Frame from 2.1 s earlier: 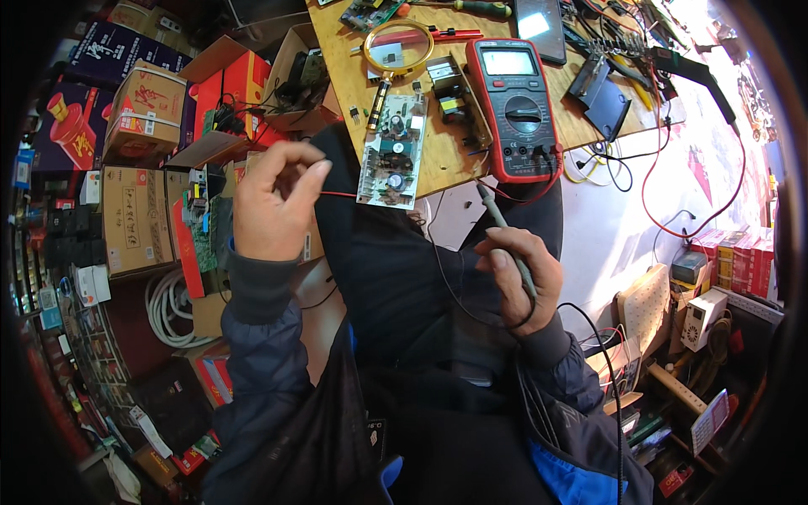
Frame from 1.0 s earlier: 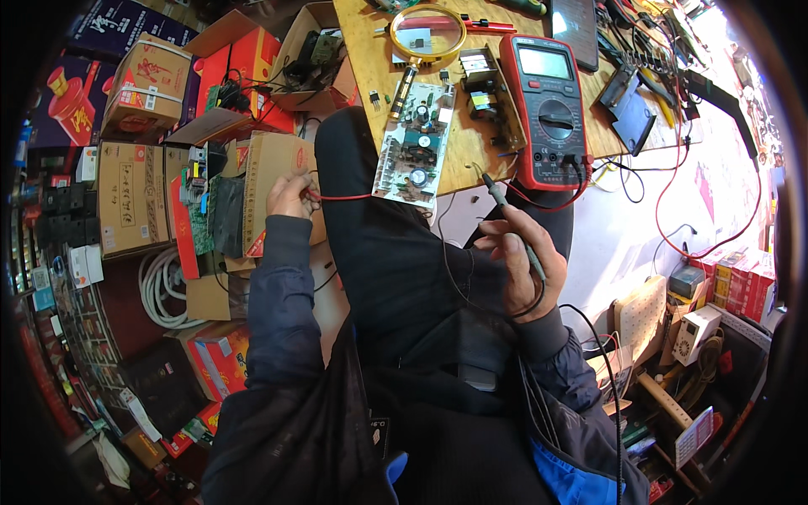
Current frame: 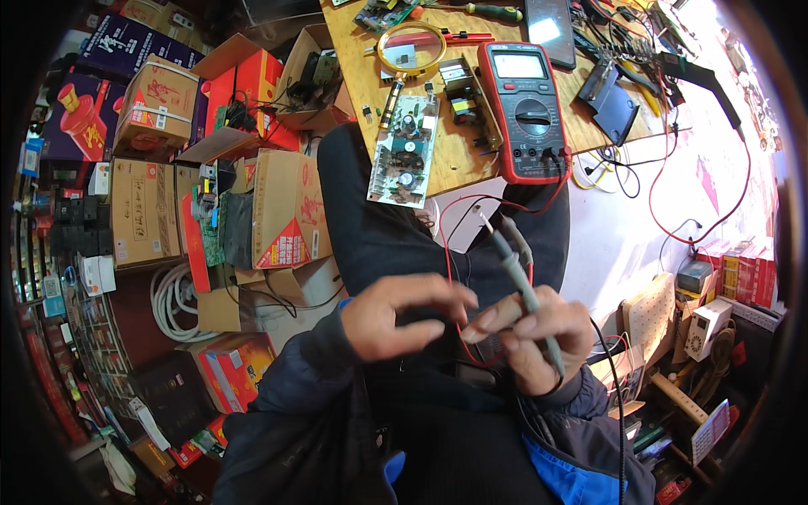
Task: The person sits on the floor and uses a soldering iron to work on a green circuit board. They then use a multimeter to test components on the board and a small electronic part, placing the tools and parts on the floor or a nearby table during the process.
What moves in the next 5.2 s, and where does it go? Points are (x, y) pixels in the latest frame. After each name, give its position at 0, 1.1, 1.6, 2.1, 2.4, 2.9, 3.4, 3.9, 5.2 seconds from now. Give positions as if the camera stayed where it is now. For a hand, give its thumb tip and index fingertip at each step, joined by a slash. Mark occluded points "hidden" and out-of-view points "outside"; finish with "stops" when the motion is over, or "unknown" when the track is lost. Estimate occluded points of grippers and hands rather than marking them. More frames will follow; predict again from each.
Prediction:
grey multimeter probe with red tip and lead: (516, 240) (455, 262) (394, 234) (404, 228) (404, 225) (403, 224) (402, 225) (404, 225) (409, 227)
grey multimeter probe with black tip and lead: (526, 293) (447, 384) (519, 242) (518, 222) (514, 220) (513, 221) (509, 221) stops
left hand: (435, 331)/(467, 305) (464, 246)/(436, 230) (428, 217)/(413, 204) (429, 212)/(420, 198) stops
right hand: (507, 337)/(519, 329) (458, 412)/(444, 403) (510, 252)/(513, 222) (509, 221)/(508, 203) (506, 222)/(503, 196) (506, 222)/(500, 197) (504, 221)/(497, 198) (498, 224)/(495, 203) (495, 223)/(493, 201)

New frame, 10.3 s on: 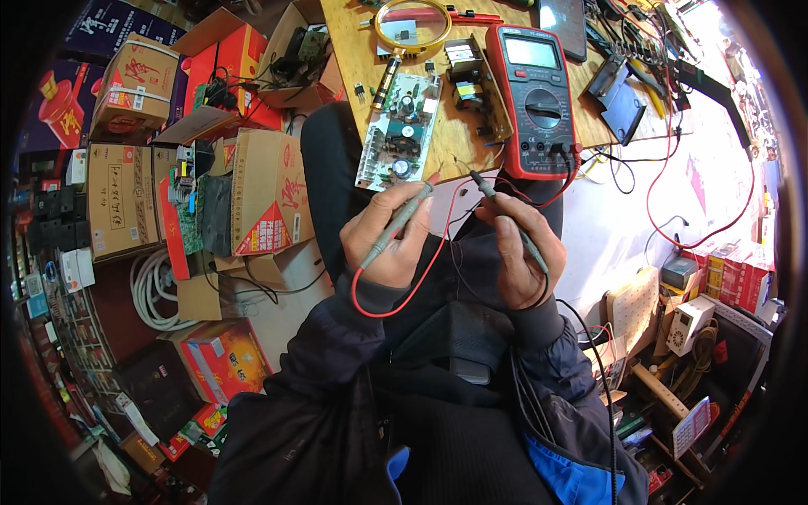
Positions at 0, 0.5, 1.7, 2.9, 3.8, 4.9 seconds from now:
grey multimeter probe with red tip and lead: (399, 221) (421, 218) (417, 226) (418, 224) (422, 227) (408, 232)
left hand: (425, 204)/(417, 186) (446, 202)/(439, 182) (441, 207)/(433, 189) (444, 205)/(436, 187) (448, 207)/(444, 188) (435, 211)/(425, 194)

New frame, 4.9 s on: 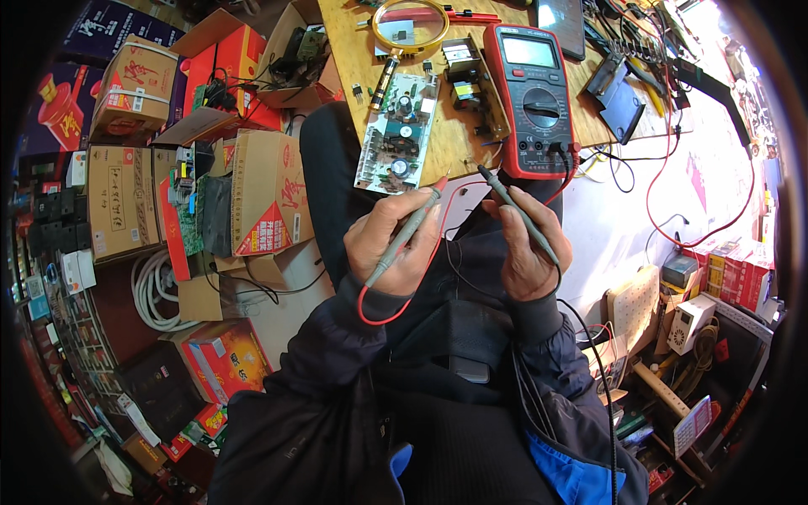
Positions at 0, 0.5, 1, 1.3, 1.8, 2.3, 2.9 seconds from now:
grey multimeter probe with red tip and lead: (407, 232) (477, 257) (511, 240) (415, 246) (306, 252) (244, 233) (264, 221)
grey multimeter probe with black tip and lead: (520, 215) (512, 243) (545, 260) (419, 279) (323, 247) (247, 241) (266, 230)
left hand: (434, 211)/(423, 194) (474, 252)/(480, 200) (451, 270)/(465, 209) (397, 250)/(438, 224) (303, 230)/(334, 213) (230, 210)/(245, 204) (253, 202)/(266, 195)
right hand: (506, 213)/(511, 193) (488, 274)/(500, 235) (476, 295)/(515, 247) (414, 292)/(402, 222) (404, 304)/(399, 260) (584, 145)/(588, 132) (538, 97)/(553, 105)

